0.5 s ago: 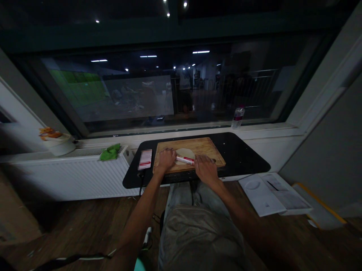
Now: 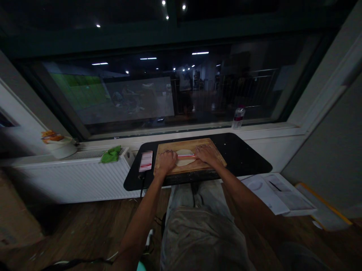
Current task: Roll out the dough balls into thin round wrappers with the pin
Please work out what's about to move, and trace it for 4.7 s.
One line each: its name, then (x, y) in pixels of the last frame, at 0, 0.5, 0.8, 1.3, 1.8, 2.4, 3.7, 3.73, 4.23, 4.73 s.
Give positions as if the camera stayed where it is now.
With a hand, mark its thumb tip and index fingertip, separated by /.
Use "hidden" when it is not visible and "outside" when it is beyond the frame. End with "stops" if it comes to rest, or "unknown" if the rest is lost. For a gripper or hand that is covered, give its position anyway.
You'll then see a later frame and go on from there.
left hand: (174, 153)/(173, 156) (174, 156)/(173, 159) (174, 157)/(174, 160) (174, 162)/(175, 159) (175, 158)/(175, 156) (174, 155)/(174, 157) (175, 155)/(174, 157) (175, 155)/(174, 157) (177, 156)/(176, 159) (180, 162)/(177, 159)
right hand: (194, 151)/(196, 150) (198, 153)/(198, 152) (199, 154)/(200, 155) (200, 157)/(200, 156) (199, 154)/(198, 152) (194, 150)/(193, 149) (199, 155)/(199, 154) (198, 154)/(199, 154) (195, 151)/(193, 149) (195, 151)/(193, 150)

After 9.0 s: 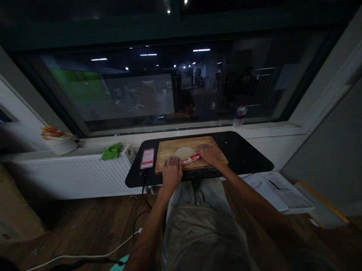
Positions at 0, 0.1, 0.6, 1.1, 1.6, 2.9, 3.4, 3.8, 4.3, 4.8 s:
left hand: (180, 162)/(181, 160) (181, 162)/(181, 160) (181, 162)/(181, 159) (177, 152)/(177, 151) unknown

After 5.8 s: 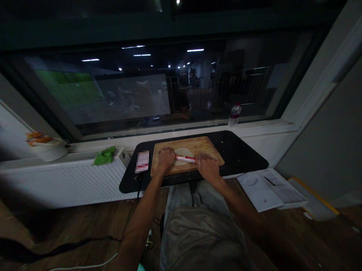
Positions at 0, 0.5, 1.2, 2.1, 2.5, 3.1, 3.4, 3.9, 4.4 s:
rolling pin with red and white label: (186, 159) (185, 158) (184, 153) (185, 143) (185, 144) (185, 145) (183, 147) stops
left hand: (171, 151)/(172, 151) (171, 151)/(172, 152) (168, 150)/(171, 146) (177, 154)/(176, 148) (178, 154)/(175, 148) (168, 151)/(169, 154) (164, 149)/(165, 152) (170, 148)/(171, 149) (168, 148)/(168, 150)
right hand: (199, 158)/(199, 158) (198, 156)/(198, 155) (194, 155)/(190, 149) (193, 154)/(195, 143) (197, 150)/(196, 143) (198, 149)/(194, 143) (196, 151)/(193, 145) (191, 150)/(187, 146) (192, 144)/(193, 145)

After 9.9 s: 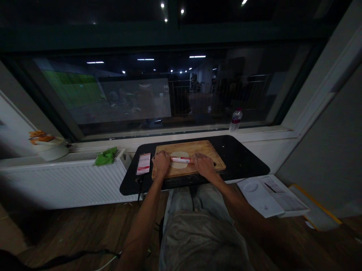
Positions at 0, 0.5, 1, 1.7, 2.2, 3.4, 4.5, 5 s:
right hand: (194, 157)/(194, 158) (194, 154)/(194, 154) (192, 148)/(192, 149) (195, 155)/(195, 155) (195, 160)/(194, 159) (191, 146)/(191, 147) (196, 159)/(196, 160) (194, 166)/(193, 162)

